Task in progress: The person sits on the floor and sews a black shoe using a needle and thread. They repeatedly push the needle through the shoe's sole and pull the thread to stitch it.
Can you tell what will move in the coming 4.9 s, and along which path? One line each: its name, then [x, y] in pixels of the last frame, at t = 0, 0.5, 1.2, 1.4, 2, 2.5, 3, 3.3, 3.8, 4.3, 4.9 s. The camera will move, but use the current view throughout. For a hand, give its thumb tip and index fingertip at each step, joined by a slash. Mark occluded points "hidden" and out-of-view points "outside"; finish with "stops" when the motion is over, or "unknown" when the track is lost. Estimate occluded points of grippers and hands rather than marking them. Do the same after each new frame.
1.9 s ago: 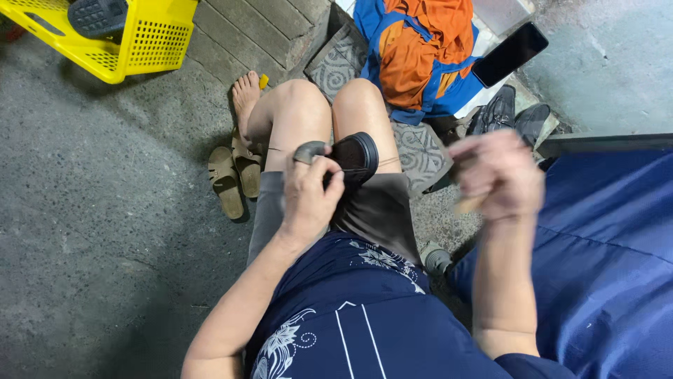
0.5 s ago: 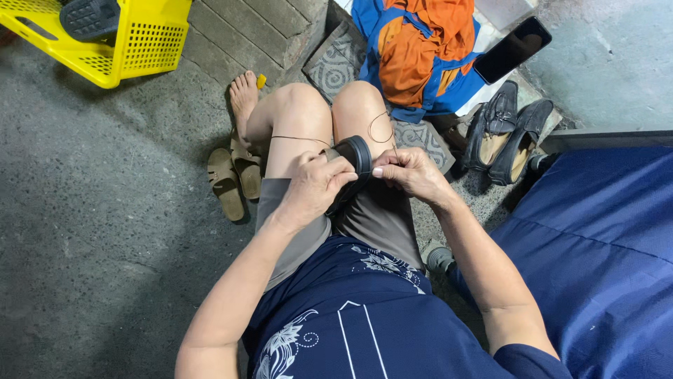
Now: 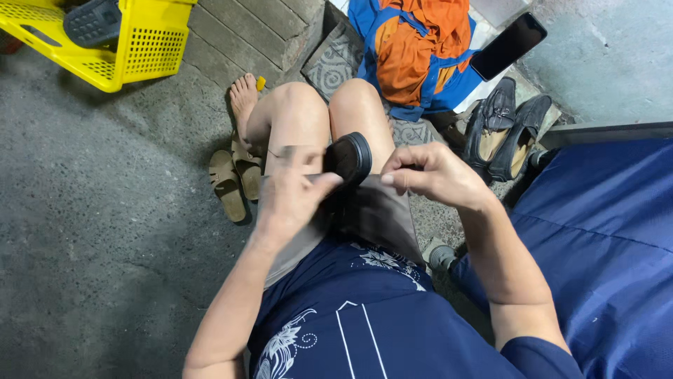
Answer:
black shoe with thick sole: [347, 163] [347, 163] [345, 169] [345, 168] [348, 168] [346, 169] [370, 164] [366, 168] [364, 165] [375, 164] [353, 168]
sewing awl needle: [389, 168] [390, 178] [378, 171] [380, 171] [385, 167] [378, 166] [397, 175] [400, 175] [391, 178] [428, 175] [399, 172]
dark sewing thread: [352, 175] [294, 175] [274, 161] [274, 161] [274, 161] [274, 161] [274, 161] [291, 177] [293, 177] [393, 174] [378, 169]
left hand: [337, 175]/[317, 152] [112, 193]/[83, 196] [358, 146]/[360, 128] [362, 146]/[365, 129] [365, 145]/[366, 133] [368, 147]/[368, 138] [378, 184]/[369, 183] [363, 210]/[362, 216] [366, 178]/[371, 169] [375, 166]/[373, 161] [348, 165]/[341, 154]
right hand: [383, 181]/[382, 180] [386, 192]/[388, 171] [387, 192]/[379, 170] [395, 193]/[382, 171] [410, 184]/[386, 170] [398, 184]/[376, 170] [412, 194]/[397, 177] [419, 195]/[402, 177] [408, 199]/[390, 180] [455, 183]/[419, 164] [375, 178]/[380, 163]

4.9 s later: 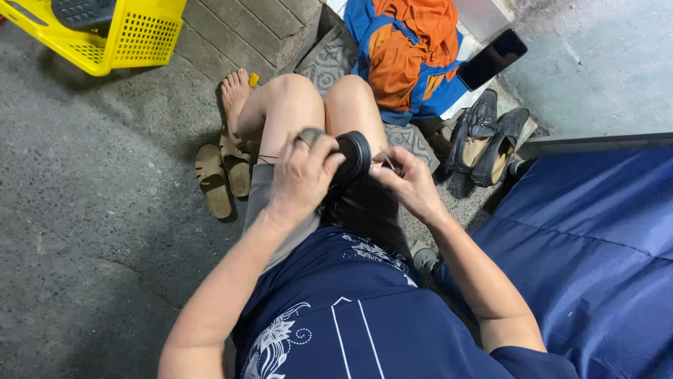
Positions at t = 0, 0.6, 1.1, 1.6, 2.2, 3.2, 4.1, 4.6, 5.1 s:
black shoe with thick sole: [350, 158] [352, 154] [346, 150] [347, 159] [350, 152] [346, 149] [337, 168] [341, 166] [343, 167]
sewing awl needle: [392, 166] [400, 149] [431, 169] [470, 194] hidden hidden [384, 181] [375, 167] [382, 166]
dark sewing thread: [373, 162] [296, 168] [291, 168] [378, 156] [294, 159] [300, 134] [290, 178] [262, 165] [262, 165]
left hand: [346, 155]/[338, 144] [363, 176]/[353, 170] [366, 179]/[361, 167] [334, 170]/[334, 167] [353, 164]/[349, 165] [356, 163]/[348, 169] [166, 165]/[157, 150] [357, 145]/[359, 126] [363, 146]/[363, 129]
right hand: [369, 171]/[374, 157] [377, 150]/[377, 158] [361, 188]/[358, 161] [473, 144]/[475, 150] [363, 169]/[363, 155] [364, 164]/[366, 163] [378, 192]/[378, 164] [384, 188]/[373, 166] [410, 193]/[384, 163]

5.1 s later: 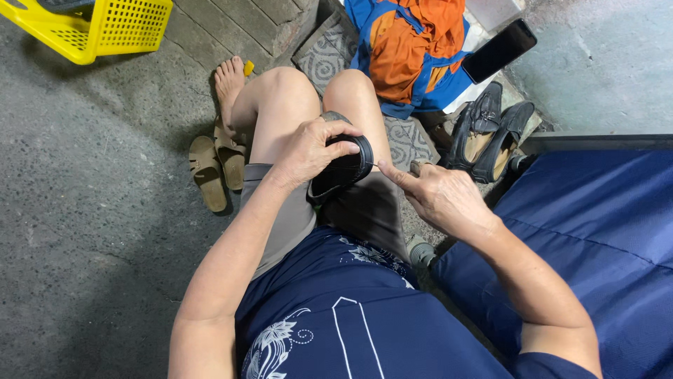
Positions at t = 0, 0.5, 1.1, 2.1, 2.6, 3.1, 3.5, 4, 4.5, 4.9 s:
black shoe with thick sole: [342, 168] [343, 172] [349, 180] [361, 169] [358, 171] [372, 179] [350, 180] [348, 173] [355, 172] [348, 174]
sewing awl needle: [382, 168] [379, 172] [381, 181] [381, 178] [374, 180] [386, 189] [414, 190] [413, 173] [412, 156] hidden
dark sewing thread: [256, 179] hidden hidden [283, 182] [274, 183] [280, 182] [382, 191] [372, 181] [288, 182] [285, 184]
left hand: [362, 147]/[363, 129] [365, 151]/[367, 142] [371, 159]/[375, 144] [362, 199]/[359, 201] [344, 175]/[351, 169] [367, 181]/[358, 172] [338, 175]/[341, 172] [358, 193]/[345, 173] [366, 189]/[357, 190] [355, 184]/[363, 179]
right hand: [411, 197]/[384, 165] [404, 186]/[375, 168] [393, 201]/[381, 182] [403, 199]/[380, 176] [398, 199]/[374, 176] [415, 208]/[382, 187] [415, 208]/[402, 170] [377, 178]/[376, 181] [385, 159]/[385, 170] [372, 202]/[363, 185]

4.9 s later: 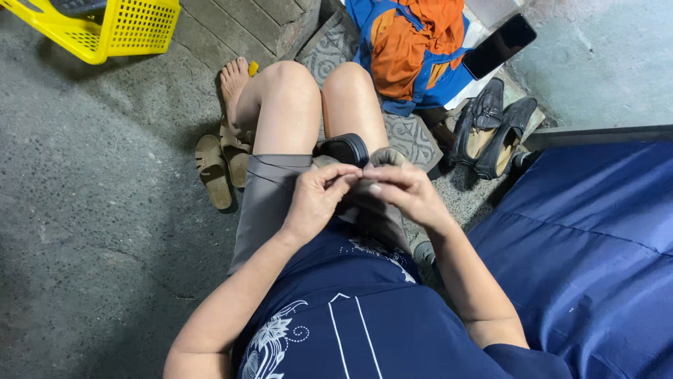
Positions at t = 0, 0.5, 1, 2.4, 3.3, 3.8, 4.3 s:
black shoe with thick sole: [345, 152] [345, 152] [345, 152] [345, 152] [342, 153] [336, 176] [336, 176]
sewing awl needle: hidden hidden hidden hidden [376, 151] [390, 153] [408, 155]
dark sewing thread: [284, 166] [284, 166] [359, 172] [356, 128] [355, 128] [356, 128] [291, 176]
left hand: [355, 172]/[362, 167] [354, 170]/[358, 167] [354, 177]/[355, 174] [288, 152]/[296, 153] [349, 169]/[346, 174] [292, 187]/[298, 193] [204, 151]/[210, 160]
right hand: [371, 188]/[362, 171] [372, 189]/[363, 166] [361, 175]/[359, 169] [363, 157]/[361, 154] [358, 162]/[356, 159] [382, 183]/[384, 178] [379, 170]/[384, 133]

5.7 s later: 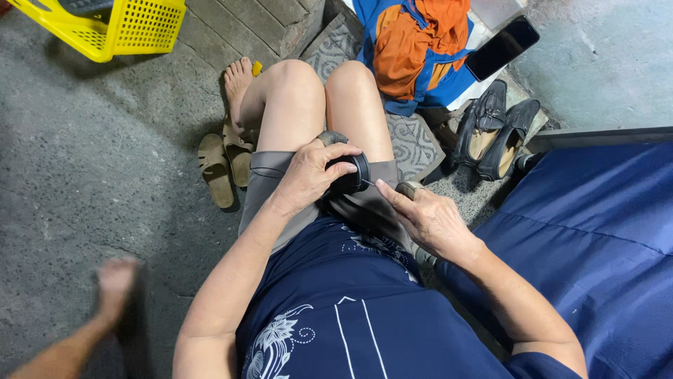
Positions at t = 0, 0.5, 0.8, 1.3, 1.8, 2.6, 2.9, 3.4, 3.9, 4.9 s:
sewing awl needle: [377, 186] [382, 186] [380, 184] [370, 179] [374, 181] [371, 184] [370, 184] [390, 191] [393, 182] [411, 171]
dark sewing thread: [268, 174] [268, 174] [268, 174] [268, 174] [268, 174] [270, 178] [271, 180] [373, 189] [371, 186] [277, 181]
left hand: [358, 166]/[360, 150] [362, 167]/[365, 151] [364, 163]/[368, 151] [364, 163]/[365, 155] [363, 192]/[351, 173] [368, 224]/[372, 224] [346, 181]/[350, 171] [367, 184]/[359, 179] [323, 156]/[328, 149] [347, 186]/[346, 185]
right hand: [397, 212]/[378, 182] [408, 210]/[385, 183] [409, 203]/[382, 181] [394, 196]/[369, 184] [396, 200]/[377, 181] [392, 208]/[369, 184] [388, 206]/[370, 187] [424, 202]/[390, 187] [369, 196]/[373, 160] [382, 174]/[383, 169]

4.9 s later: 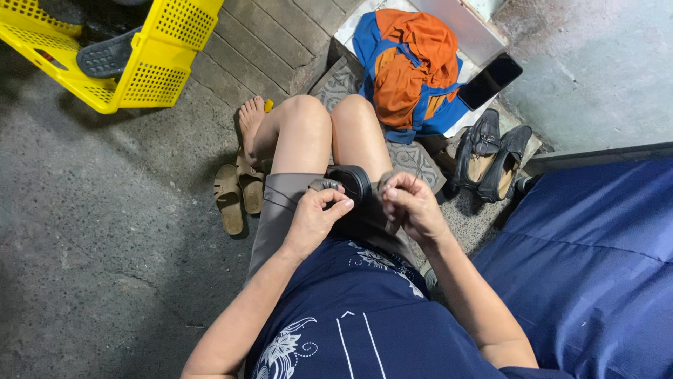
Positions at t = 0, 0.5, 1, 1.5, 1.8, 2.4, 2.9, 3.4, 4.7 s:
sewing awl needle: [411, 186] hidden hidden hidden hidden hidden [406, 161] [373, 195] [382, 193]
dark sewing thread: [289, 198] [375, 194] [384, 179] [373, 166] [371, 163] [372, 166] [300, 221] [285, 164] [285, 164]
left hand: [353, 203]/[352, 203] [351, 197]/[347, 196] [345, 201]/[352, 178] [302, 170]/[303, 172] [338, 193]/[340, 200] [354, 197]/[351, 201] [262, 187]/[260, 187] [353, 201]/[336, 151] [372, 210]/[362, 165]
right hand: [385, 190]/[386, 186] [395, 195]/[393, 195] [385, 198]/[385, 159] [363, 188]/[364, 187] [364, 189]/[366, 190] [362, 191]/[368, 194] [377, 188]/[377, 149] [377, 214]/[372, 193] [411, 201]/[383, 192]

